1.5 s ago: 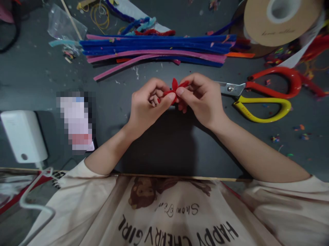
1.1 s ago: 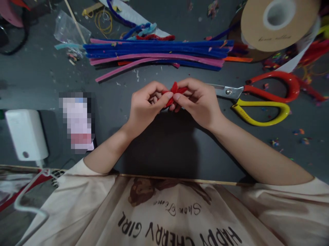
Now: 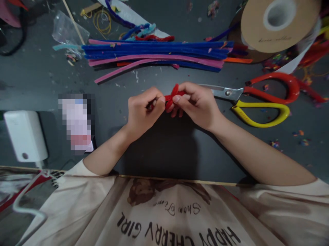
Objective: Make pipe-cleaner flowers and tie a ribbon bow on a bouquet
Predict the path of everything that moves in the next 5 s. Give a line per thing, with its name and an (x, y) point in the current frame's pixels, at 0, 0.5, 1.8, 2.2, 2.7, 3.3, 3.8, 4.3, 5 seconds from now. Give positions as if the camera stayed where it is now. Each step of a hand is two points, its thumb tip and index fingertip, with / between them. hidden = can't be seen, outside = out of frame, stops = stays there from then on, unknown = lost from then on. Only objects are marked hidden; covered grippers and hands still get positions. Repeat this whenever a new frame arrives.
red pipe-cleaner flower: (173, 98) (174, 96) (173, 101) (174, 102) (175, 102) (181, 94) (174, 101) (176, 100) (175, 97)
left hand: (164, 96)/(160, 110) (170, 104)/(166, 115) (164, 99)/(159, 111) (164, 96)/(160, 110) (168, 101)/(162, 113) (173, 102)/(167, 111) (166, 96)/(161, 109) (171, 104)/(166, 115) (167, 95)/(163, 106)
right hand: (169, 97)/(172, 101) (167, 99)/(172, 102) (172, 100)/(172, 102) (173, 101)/(174, 107) (174, 101)/(175, 107) (177, 94)/(177, 99) (172, 99)/(175, 104) (172, 102)/(176, 107) (171, 98)/(175, 102)

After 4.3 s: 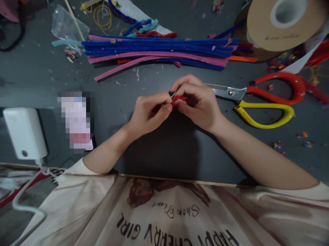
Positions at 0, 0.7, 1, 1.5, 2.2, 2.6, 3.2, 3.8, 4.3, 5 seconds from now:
red pipe-cleaner flower: (177, 100) (176, 96) (175, 98) (175, 98) (179, 97) (180, 92) (176, 99) (180, 96) (178, 94) (175, 99)
left hand: (171, 103)/(166, 115) (168, 94)/(164, 105) (168, 94)/(164, 105) (166, 94)/(161, 107) (174, 105)/(172, 110) (172, 99)/(165, 109) (167, 94)/(164, 104) (173, 103)/(172, 105) (180, 115)/(179, 106) (168, 97)/(169, 97)
right hand: (173, 101)/(177, 106) (172, 98)/(177, 102) (173, 97)/(177, 105) (175, 97)/(176, 105) (174, 99)/(178, 105) (175, 90)/(179, 99) (172, 99)/(175, 106) (178, 95)/(179, 104) (174, 97)/(178, 106) (172, 98)/(171, 100)

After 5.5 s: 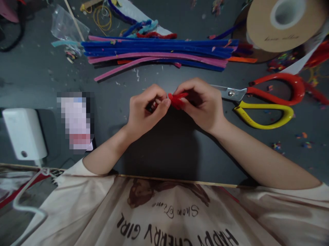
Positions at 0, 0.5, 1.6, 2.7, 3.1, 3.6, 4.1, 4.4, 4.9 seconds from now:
red pipe-cleaner flower: (177, 100) (176, 104) (177, 105) (177, 91) (177, 92) (177, 92) (172, 86) (174, 90) (177, 94)
left hand: (171, 98)/(164, 109) (165, 97)/(167, 112) (170, 99)/(166, 109) (169, 103)/(170, 108) (169, 100)/(169, 100) (169, 101)/(170, 101) (165, 93)/(164, 96) (164, 91)/(164, 96) (170, 96)/(169, 92)
right hand: (175, 99)/(174, 102) (182, 102)/(174, 105) (181, 102)/(173, 105) (175, 92)/(174, 89) (174, 95)/(172, 98) (173, 93)/(176, 101) (174, 101)/(180, 83) (170, 105)/(171, 82) (171, 102)/(172, 94)

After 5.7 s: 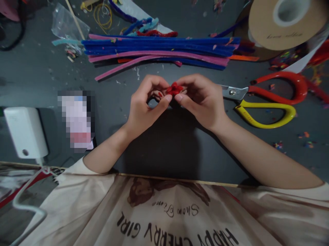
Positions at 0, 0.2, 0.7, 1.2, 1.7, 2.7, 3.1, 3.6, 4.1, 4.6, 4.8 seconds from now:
red pipe-cleaner flower: (174, 90) (175, 88) (175, 90) (175, 95) (176, 95) (178, 95) (177, 90) (174, 95) (174, 97) (176, 96) (176, 94)
left hand: (174, 96)/(168, 89) (174, 96)/(168, 90) (171, 94)/(167, 103) (170, 97)/(166, 107) (169, 97)/(170, 106) (171, 97)/(174, 107) (171, 95)/(168, 105) (168, 95)/(162, 108) (168, 97)/(163, 111) (168, 96)/(168, 109) (169, 97)/(167, 110)
right hand: (174, 97)/(172, 90) (174, 96)/(173, 88) (175, 96)/(176, 86) (177, 88)/(179, 92) (180, 85)/(179, 93) (182, 86)/(179, 94) (175, 93)/(177, 88) (171, 97)/(170, 93) (175, 90)/(175, 95) (177, 87)/(177, 92) (174, 91)/(174, 93)

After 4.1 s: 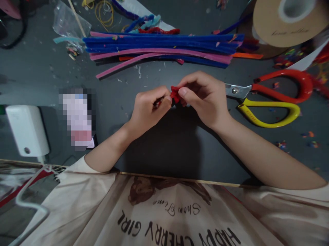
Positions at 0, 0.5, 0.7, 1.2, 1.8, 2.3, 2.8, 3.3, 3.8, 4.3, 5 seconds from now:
red pipe-cleaner flower: (176, 95) (178, 94) (178, 92) (179, 95) (180, 97) (180, 97) (181, 92) (179, 95) (179, 96) (178, 87) (177, 91)
left hand: (170, 96)/(165, 109) (170, 94)/(170, 107) (171, 95)/(169, 108) (171, 101)/(168, 109) (171, 103)/(172, 111) (172, 103)/(172, 111) (176, 97)/(166, 108) (170, 100)/(169, 110) (171, 99)/(172, 110) (169, 92)/(171, 104) (172, 92)/(168, 105)
right hand: (177, 88)/(177, 93) (179, 85)/(179, 90) (176, 90)/(176, 91) (175, 93)/(174, 94) (175, 95)/(175, 97) (173, 95)/(174, 97) (176, 90)/(177, 90) (176, 93)/(175, 95) (173, 94)/(174, 96) (174, 95)/(175, 84) (179, 87)/(174, 91)

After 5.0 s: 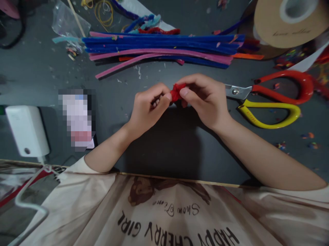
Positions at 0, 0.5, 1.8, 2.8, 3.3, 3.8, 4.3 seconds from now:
left hand: (172, 93)/(168, 105) (170, 99)/(169, 109) (170, 90)/(167, 105) (171, 100)/(174, 107) (170, 92)/(172, 101) (173, 90)/(173, 91) (172, 88)/(169, 93)
right hand: (179, 89)/(174, 92) (174, 92)/(177, 93) (176, 94)/(176, 92) (174, 93)/(176, 95) (178, 90)/(177, 90) (178, 90)/(180, 89) (177, 91)/(178, 91)

